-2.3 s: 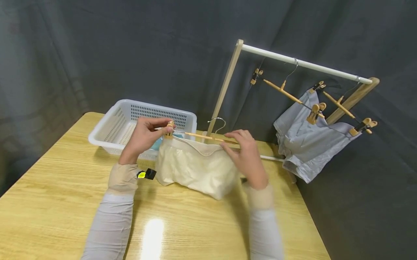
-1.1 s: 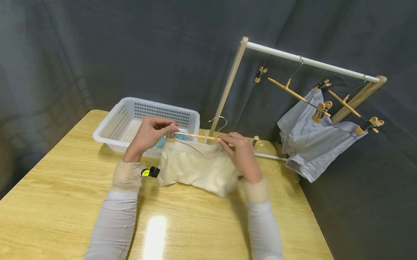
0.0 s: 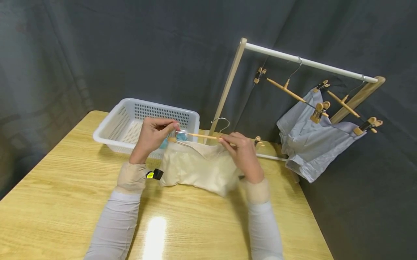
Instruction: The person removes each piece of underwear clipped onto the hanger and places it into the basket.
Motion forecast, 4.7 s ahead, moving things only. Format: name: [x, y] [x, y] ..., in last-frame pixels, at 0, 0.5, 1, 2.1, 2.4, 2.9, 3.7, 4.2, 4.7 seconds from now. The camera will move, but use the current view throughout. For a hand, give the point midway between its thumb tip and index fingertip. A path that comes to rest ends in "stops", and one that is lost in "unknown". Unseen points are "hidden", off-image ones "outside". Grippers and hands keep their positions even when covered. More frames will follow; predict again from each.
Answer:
cream underwear: [199, 166] [208, 173] [210, 178] [212, 177] [216, 176] [219, 174] stops
wooden clip hanger: [217, 138] [217, 138] [216, 138] [210, 139] [209, 137] [207, 135] [206, 134] [207, 136] [211, 139]
left hand: [179, 125] [179, 125] [182, 120] [204, 139] [203, 138] [201, 135] [200, 134] [201, 137] [206, 139]
right hand: [222, 140] [222, 140] [220, 141] [219, 142] [240, 138] [251, 136] [249, 135] [237, 133] [217, 142]

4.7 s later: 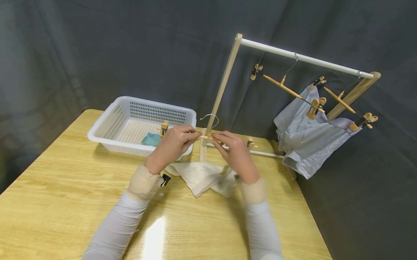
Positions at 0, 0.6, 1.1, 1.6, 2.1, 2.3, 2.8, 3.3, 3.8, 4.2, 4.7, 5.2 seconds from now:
wooden clip hanger: [207, 137] [210, 137] [228, 135] [249, 137] [259, 140] [268, 144] [283, 146] [312, 124] [329, 98] [327, 93] [323, 92] [314, 94]
left hand: [202, 137] [206, 137] [214, 129] [216, 112] [218, 108] stops
right hand: [213, 139] [216, 139] [232, 137] [253, 139] [264, 142] [272, 144] [290, 146] [320, 124] [337, 103] [337, 98] [335, 95] [324, 98]

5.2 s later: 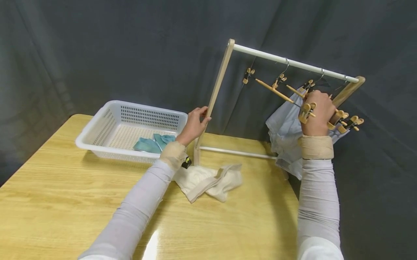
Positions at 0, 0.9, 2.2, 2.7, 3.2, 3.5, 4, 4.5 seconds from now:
cream underwear: [208, 181] [208, 181] [208, 181] [197, 179] [197, 182] [196, 182] [194, 176] [199, 153]
left hand: [212, 112] [208, 111] [98, 126] [88, 125] [85, 126] stops
right hand: [314, 102] [303, 97] [211, 171] [205, 173] [207, 177] [206, 176] [206, 169] [213, 145]

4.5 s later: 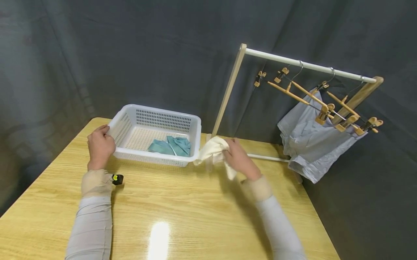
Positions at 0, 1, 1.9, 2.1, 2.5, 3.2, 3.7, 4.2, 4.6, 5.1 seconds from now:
cream underwear: [215, 152] [186, 122] [164, 139] [165, 144] [165, 146] [165, 147] [168, 146] [171, 147] stops
left hand: [104, 129] [104, 128] [105, 128] [105, 127] [105, 127] [104, 128] [104, 127] [131, 120] [179, 130] [212, 128]
right hand: [224, 147] [198, 115] [171, 130] [172, 138] [175, 143] [173, 139] [175, 139] [191, 155] [225, 164] [269, 156]

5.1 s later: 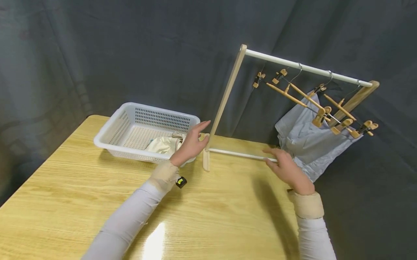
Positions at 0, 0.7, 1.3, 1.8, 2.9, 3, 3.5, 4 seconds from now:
light blue-gray boxer briefs: [309, 140] [309, 140] [306, 138] [306, 138] [305, 159] [301, 161] [284, 174] [258, 178]
wooden clip hanger: [339, 107] [339, 107] [338, 106] [338, 105] [330, 134] [323, 135] [286, 145] [251, 155]
left hand: [211, 128] [222, 115] [222, 115] [222, 116] [222, 116] [222, 116] [218, 117] [214, 136]
right hand: [267, 156] [359, 125] [359, 120] [360, 118] [350, 150] [343, 152] [312, 161] [282, 165]

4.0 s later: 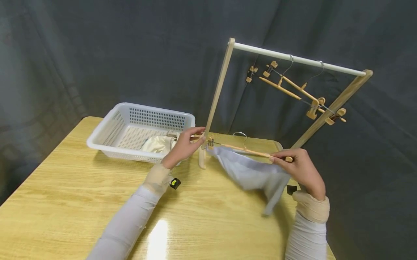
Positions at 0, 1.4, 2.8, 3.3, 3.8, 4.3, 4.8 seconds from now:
light blue-gray boxer briefs: [253, 174] [206, 168] [200, 166] [201, 166] [202, 177] [203, 179] [206, 180]
wooden clip hanger: [245, 151] [216, 138] [217, 137] [217, 137] [217, 137] [215, 138] [213, 142]
left hand: [207, 133] [173, 128] [174, 125] [174, 125] [174, 125] [185, 125] [200, 141]
right hand: [276, 160] [246, 143] [221, 140] [221, 140] [220, 140] [219, 141] [216, 144]

